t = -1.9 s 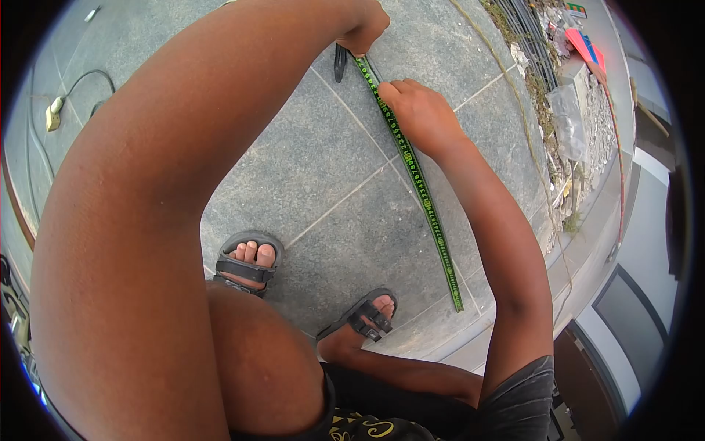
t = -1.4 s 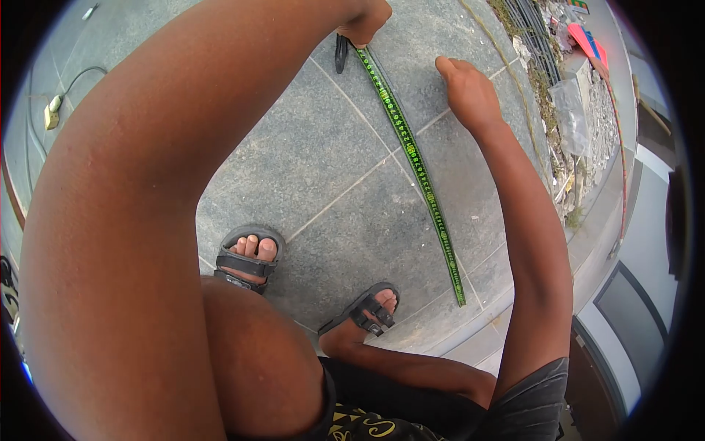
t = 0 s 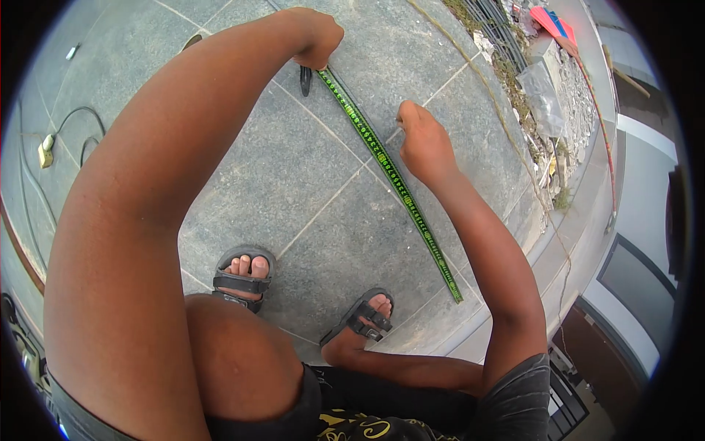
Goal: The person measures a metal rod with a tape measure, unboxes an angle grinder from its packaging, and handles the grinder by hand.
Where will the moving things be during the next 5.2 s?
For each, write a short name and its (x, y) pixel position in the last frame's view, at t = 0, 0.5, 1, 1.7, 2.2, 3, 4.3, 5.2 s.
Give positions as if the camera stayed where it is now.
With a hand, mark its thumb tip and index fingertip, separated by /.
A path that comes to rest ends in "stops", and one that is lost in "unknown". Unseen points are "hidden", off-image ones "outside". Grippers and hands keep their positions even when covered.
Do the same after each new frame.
tape measure with green blade: (372, 143) (375, 169) (391, 255) (403, 267) (405, 271) (414, 273) (275, 253) (360, 271)
left hand: (314, 65)/(309, 54) (324, 106)/(318, 96) (362, 229)/(353, 215) (390, 263)/(376, 248) (399, 274)/(387, 256) (405, 282)/(395, 242) (330, 307)/(285, 247) (334, 305)/(314, 263)
right hand: (409, 127)/(408, 122) (489, 251)/(482, 239) (469, 282)/(468, 286) (436, 299)/(439, 292) (435, 302)/(439, 295) (453, 303)/(459, 294) (354, 244)/(347, 230) (357, 307)/(359, 268)

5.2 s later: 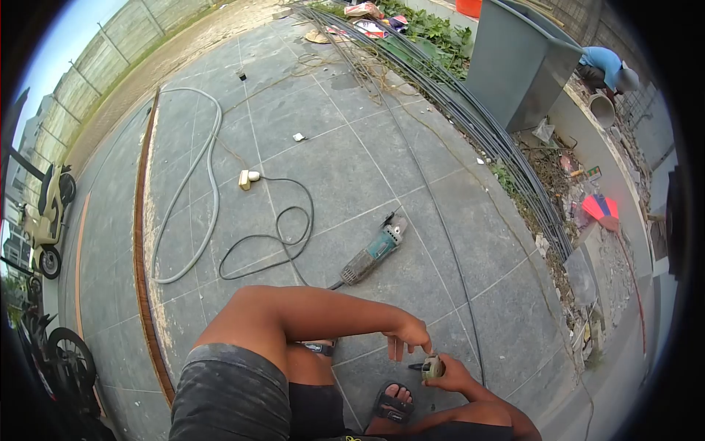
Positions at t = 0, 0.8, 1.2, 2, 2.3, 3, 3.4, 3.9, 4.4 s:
left hand: (428, 352)/(417, 341) (351, 242)/(331, 231) (218, 305)/(207, 298) unknown
right hand: (424, 384)/(433, 365) (487, 318)/(474, 326) (455, 378)/(469, 364) unknown

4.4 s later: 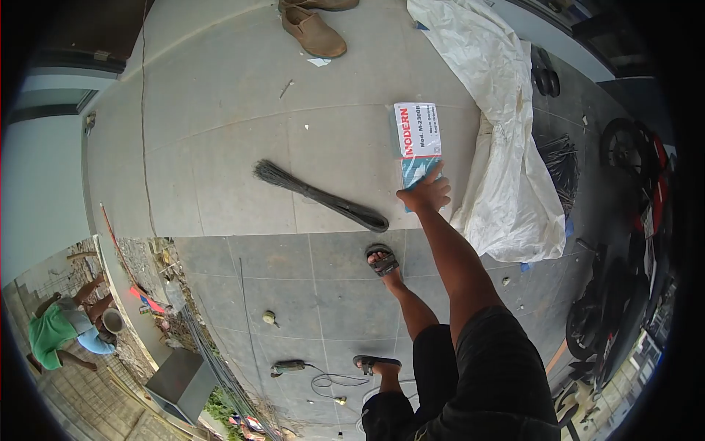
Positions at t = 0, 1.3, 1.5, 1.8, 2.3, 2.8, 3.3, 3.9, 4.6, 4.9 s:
blue and white MODERN cardboard box: (419, 149) outside outside outside outside outside outside outside (247, 401) (212, 352)
clear plastic wrap: (419, 149) outside outside outside outside outside outside outside (241, 425) (207, 377)
right hand: (405, 198)/(447, 165) outside outside outside outside outside outside outside (249, 434)/(207, 422) (217, 374)/(181, 368)

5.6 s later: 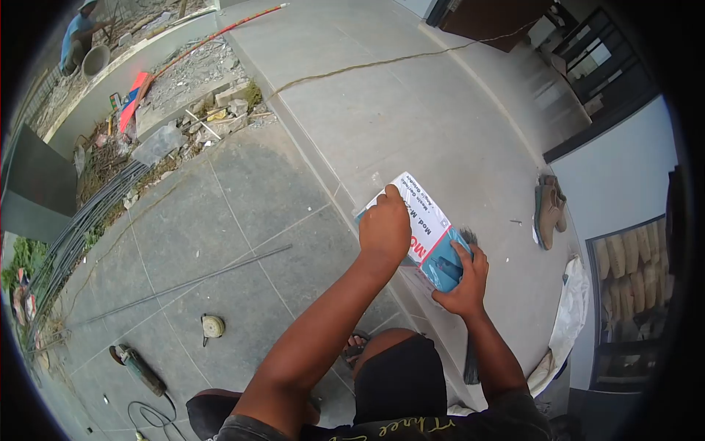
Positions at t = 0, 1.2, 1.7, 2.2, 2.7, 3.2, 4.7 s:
blue and white MODERN cardboard box: (422, 232) (422, 246) (427, 234) (427, 234) (427, 234) (423, 238) (426, 240)
clear plastic wrap: (386, 190) (377, 237) (437, 219) (437, 228) (472, 208) (448, 197) (448, 197)
left hand: (404, 208)/(390, 204) (385, 235)/(385, 230) (366, 246)/(368, 244) (422, 298)/(424, 290) (405, 299)/(409, 299) (414, 250)/(398, 231) (418, 248)/(408, 236)
right hand: (443, 289)/(457, 244) (402, 233)/(395, 229) (477, 196)/(478, 198) (448, 285)/(460, 267) (514, 222)/(514, 219) (427, 258)/(449, 225) (434, 259)/(445, 228)

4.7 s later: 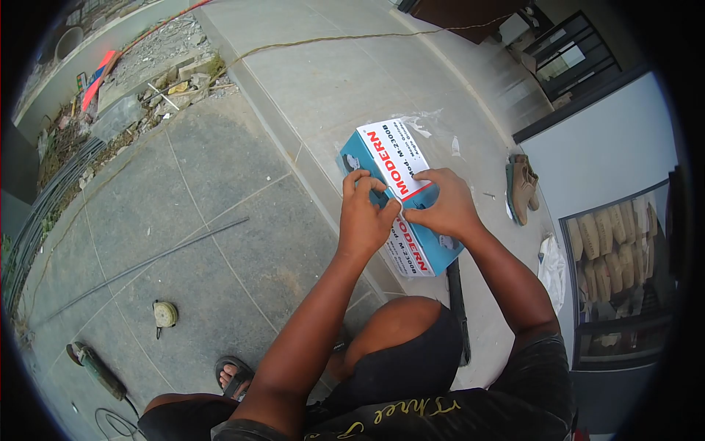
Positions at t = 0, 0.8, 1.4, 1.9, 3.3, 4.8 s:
blue and white MODERN cardboard box: (401, 196) (403, 194) (421, 196) (409, 191) (413, 196) (416, 189)
left hand: (393, 202)/(382, 189) (390, 205)/(385, 200) (380, 212)/(378, 205) (382, 210)/(378, 204) (380, 206)/(375, 191) (372, 201)/(368, 194)
right hand: (412, 214)/(422, 181) (417, 213)/(423, 178) (486, 161)/(474, 155) (450, 169)/(453, 158) (443, 206)/(445, 187) (422, 179)/(411, 175)

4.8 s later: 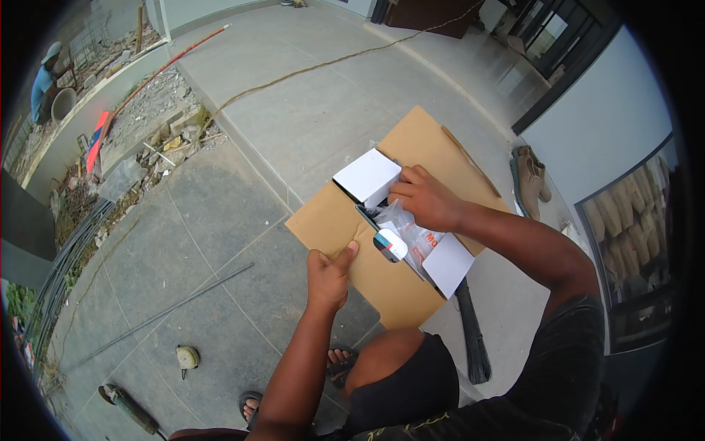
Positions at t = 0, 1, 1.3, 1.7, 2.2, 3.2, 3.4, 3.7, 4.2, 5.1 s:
blue and white MODERN cardboard box: (399, 220) (392, 224) (398, 218) (400, 216) (423, 208) (423, 208) (423, 208) (423, 208) (423, 208) (397, 192)
new angle grinder in plastic bag with manual: (410, 229) (451, 179) (529, 141) (579, 190) (529, 244) (505, 234) stops
black grinder disc and accessories: hidden hidden (416, 218) (416, 218) (419, 218) (460, 203) (494, 225) (524, 268) (510, 250) (492, 255)
left hand: (353, 241)/(350, 234) (351, 230)/(325, 205) (351, 228)/(325, 203) (341, 212)/(312, 183) (396, 234)/(393, 228) (441, 214)/(439, 202) (463, 235)/(464, 224) (504, 284)/(502, 268) (362, 201)/(301, 175) (414, 219)/(399, 191)
right hand: (406, 207)/(394, 205) (472, 161)/(462, 144) (555, 98)/(558, 75) (607, 167)/(607, 153) (544, 228)/(541, 221) (536, 207)/(540, 200) (513, 261)/(542, 212) (509, 295)/(515, 244) (510, 246)/(516, 240) (464, 215)/(458, 193)

